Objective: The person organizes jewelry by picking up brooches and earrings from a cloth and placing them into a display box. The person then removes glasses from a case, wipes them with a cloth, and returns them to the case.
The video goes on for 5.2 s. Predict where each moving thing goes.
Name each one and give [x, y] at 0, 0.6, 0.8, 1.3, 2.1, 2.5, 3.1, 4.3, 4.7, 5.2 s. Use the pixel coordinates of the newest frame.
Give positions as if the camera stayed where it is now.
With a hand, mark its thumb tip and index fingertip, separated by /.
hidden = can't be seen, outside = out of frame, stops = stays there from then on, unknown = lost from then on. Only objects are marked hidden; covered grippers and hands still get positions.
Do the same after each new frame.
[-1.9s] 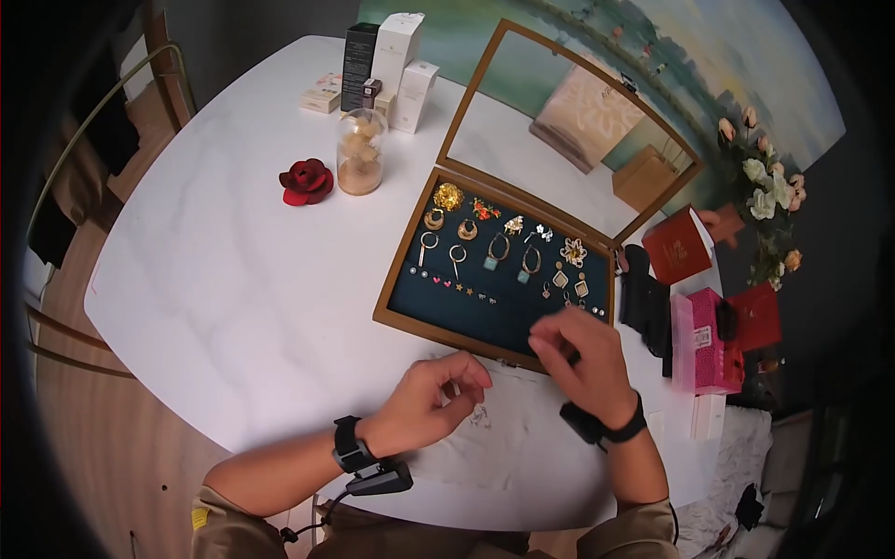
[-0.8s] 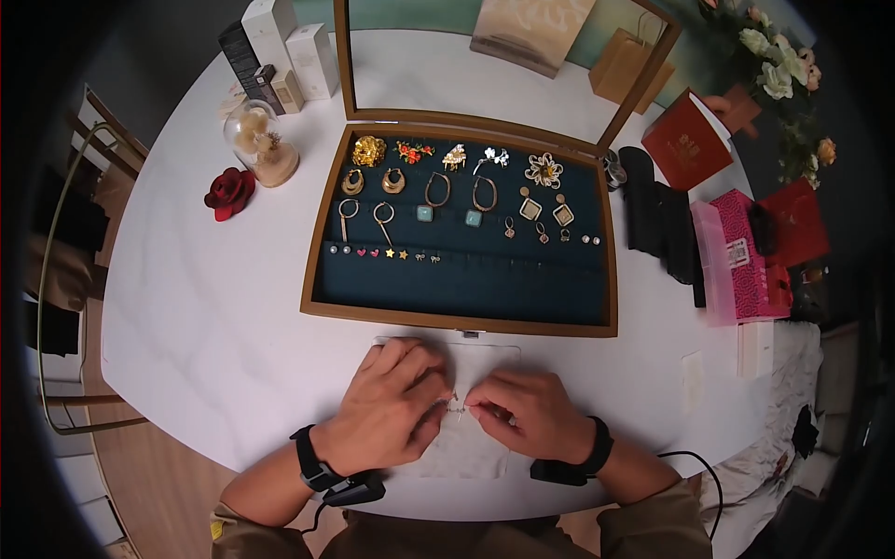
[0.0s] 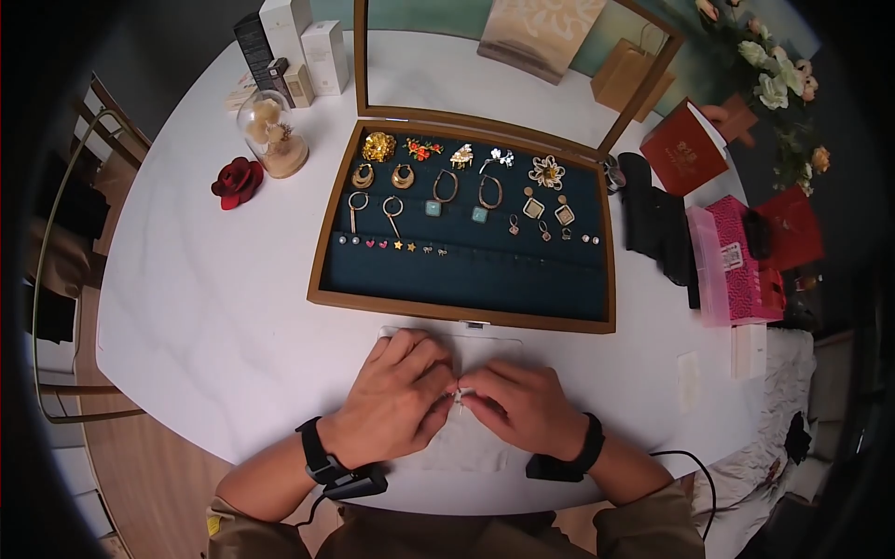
small round silver stud earring: hidden hidden hidden hidden hidden [462, 387] [478, 368] hidden hidden [452, 246]
left hand: [439, 401]/[448, 387] [432, 398]/[445, 383] [425, 396]/[436, 378] [430, 387]/[434, 376] [434, 390]/[436, 379] [432, 391]/[430, 378] [426, 393]/[433, 379] [418, 396]/[433, 381] [419, 393]/[428, 379] [430, 396]/[428, 386]
right hand: [471, 400]/[464, 388] [468, 397]/[471, 393] [475, 395]/[472, 391] [461, 401]/[464, 392] [467, 395]/[475, 390] [469, 393]/[474, 385] [496, 378]/[484, 368] [463, 248]/[460, 240] stops

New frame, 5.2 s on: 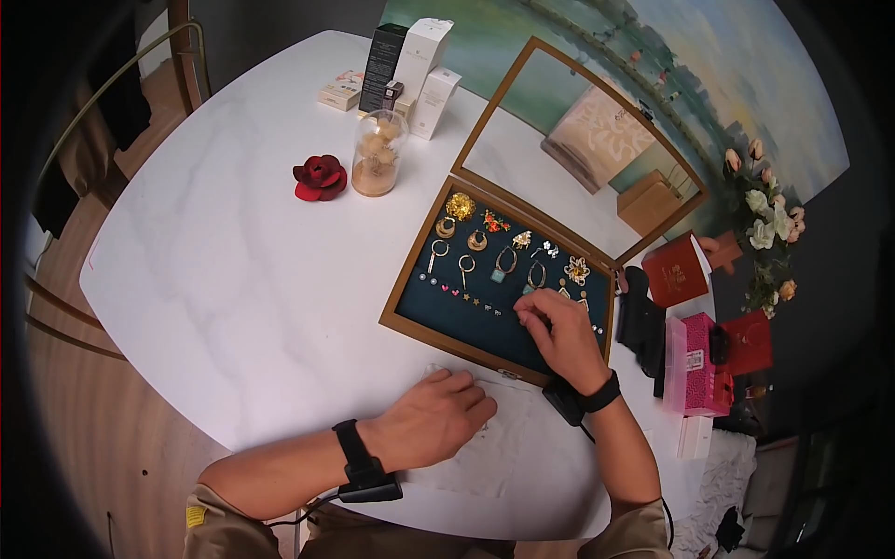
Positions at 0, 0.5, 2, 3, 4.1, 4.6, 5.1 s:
small round silver stud earring: hidden hidden [495, 389] [531, 365] [520, 321] stops
left hand: [469, 423]/[471, 414] [477, 423]/[474, 416] [487, 389]/[493, 392] [485, 399]/[489, 394] [441, 395]/[476, 394] [450, 394]/[477, 394] [455, 399]/[474, 398]
right hand: [525, 315]/[523, 307] [519, 315]/[522, 311] [508, 398]/[505, 382] [541, 367]/[545, 360] [530, 328]/[531, 323] [536, 344]/[524, 326] [521, 423]/[515, 411]

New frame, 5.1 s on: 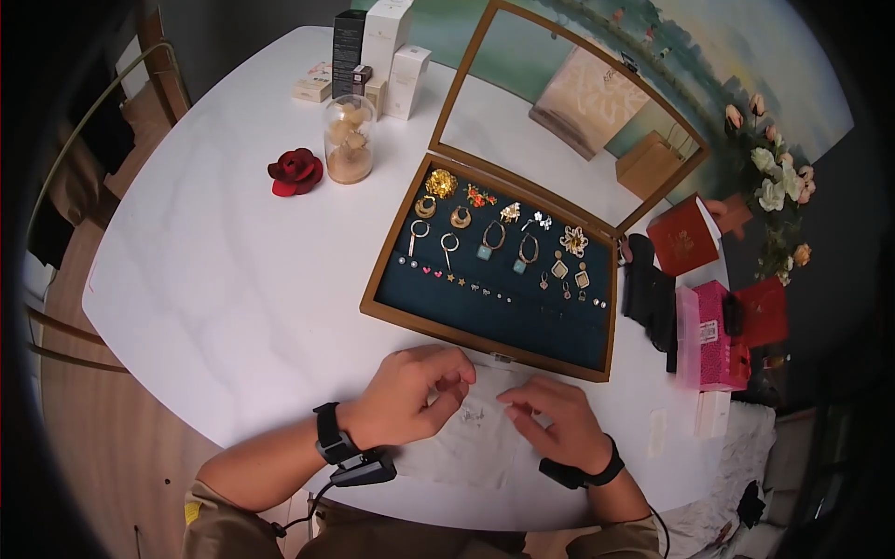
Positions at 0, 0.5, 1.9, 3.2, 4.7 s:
left hand: [441, 388]/[462, 385] [436, 418]/[455, 399] [475, 385]/[477, 404] [468, 419]/[483, 407] [449, 407]/[463, 391]
right hand: [515, 410]/[507, 398] [499, 420]/[497, 413] [498, 415]/[502, 403] [503, 425]/[505, 421] [500, 418]/[502, 416]

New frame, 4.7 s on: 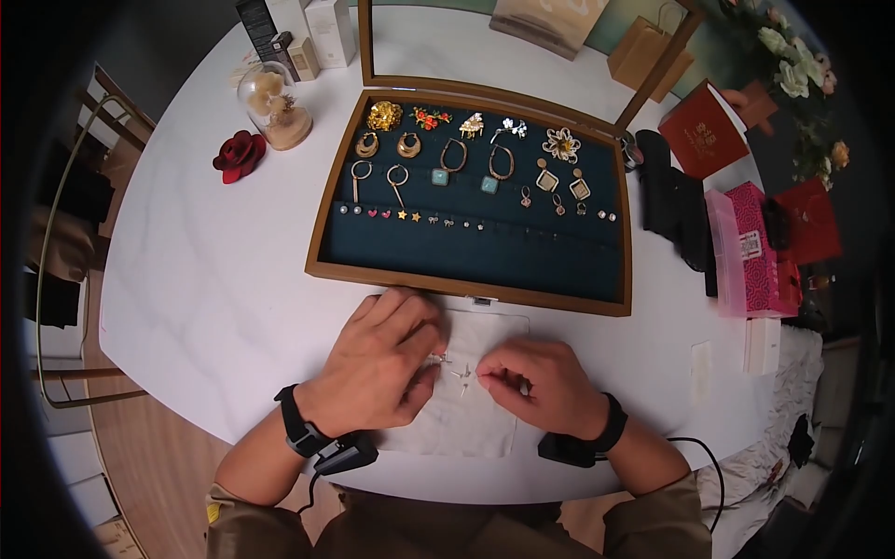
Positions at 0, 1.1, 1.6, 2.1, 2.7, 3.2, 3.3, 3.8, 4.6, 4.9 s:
left hand: [421, 371]/[432, 350] [398, 358]/[420, 342] [394, 367]/[408, 344] [416, 359]/[418, 346] [427, 369]/[428, 360] [430, 378]/[430, 359] [433, 377]/[431, 360] [410, 367]/[427, 359] [398, 367]/[421, 350] [390, 361]/[416, 345]

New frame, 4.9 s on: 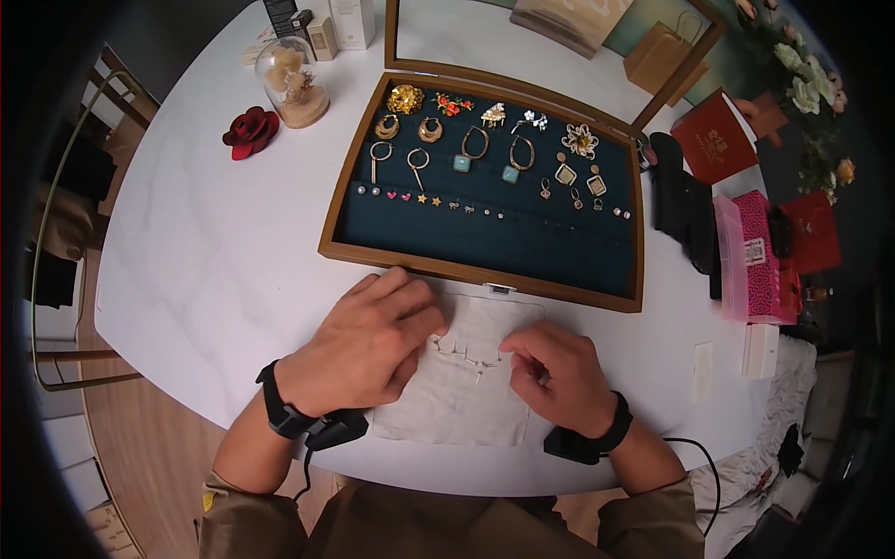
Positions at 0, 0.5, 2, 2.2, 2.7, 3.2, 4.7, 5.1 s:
left hand: [404, 347]/[432, 332] [401, 335]/[412, 320] [435, 357]/[439, 340] [446, 362]/[444, 348] [457, 375]/[451, 361] [475, 384]/[471, 370] [468, 377]/[481, 363] [478, 378]/[482, 366]

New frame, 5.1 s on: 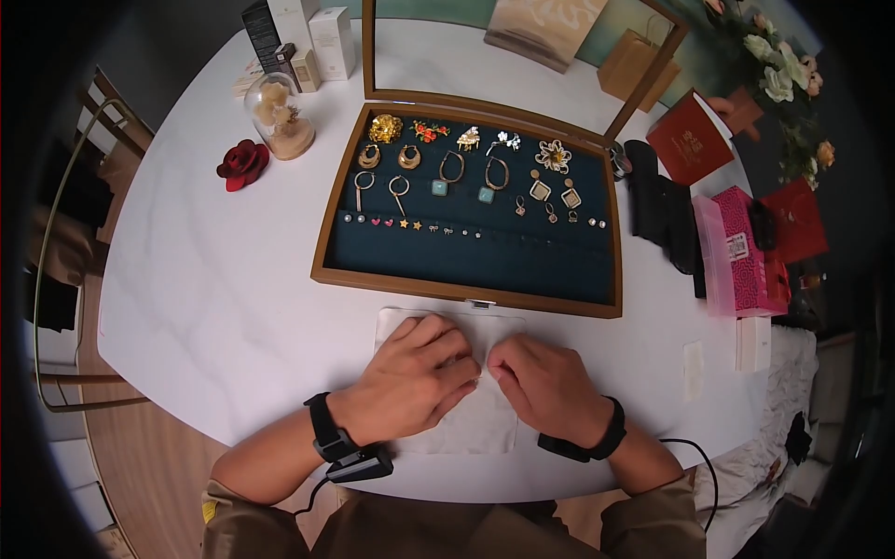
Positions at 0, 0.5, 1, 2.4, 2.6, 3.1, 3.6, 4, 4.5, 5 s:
tiny silver post earring: hidden hidden hidden [465, 375] [464, 374] [451, 358] [451, 351] [455, 355] stops
left hand: [465, 389]/[468, 376] [460, 385]/[462, 374] [446, 396]/[461, 374] [459, 380]/[458, 369] [458, 379]/[457, 368] [439, 361]/[443, 356] [440, 355]/[452, 351] [438, 361]/[457, 353] [438, 358]/[456, 351] [445, 369]/[456, 359]
right hand: [500, 368]/[501, 363] [503, 377]/[497, 368] [501, 373]/[504, 371] [478, 377]/[486, 373] [479, 377]/[486, 373] [488, 371]/[482, 363] [479, 379]/[478, 374] [479, 379]/[481, 378] [483, 383]/[480, 378] [497, 382]/[494, 375]

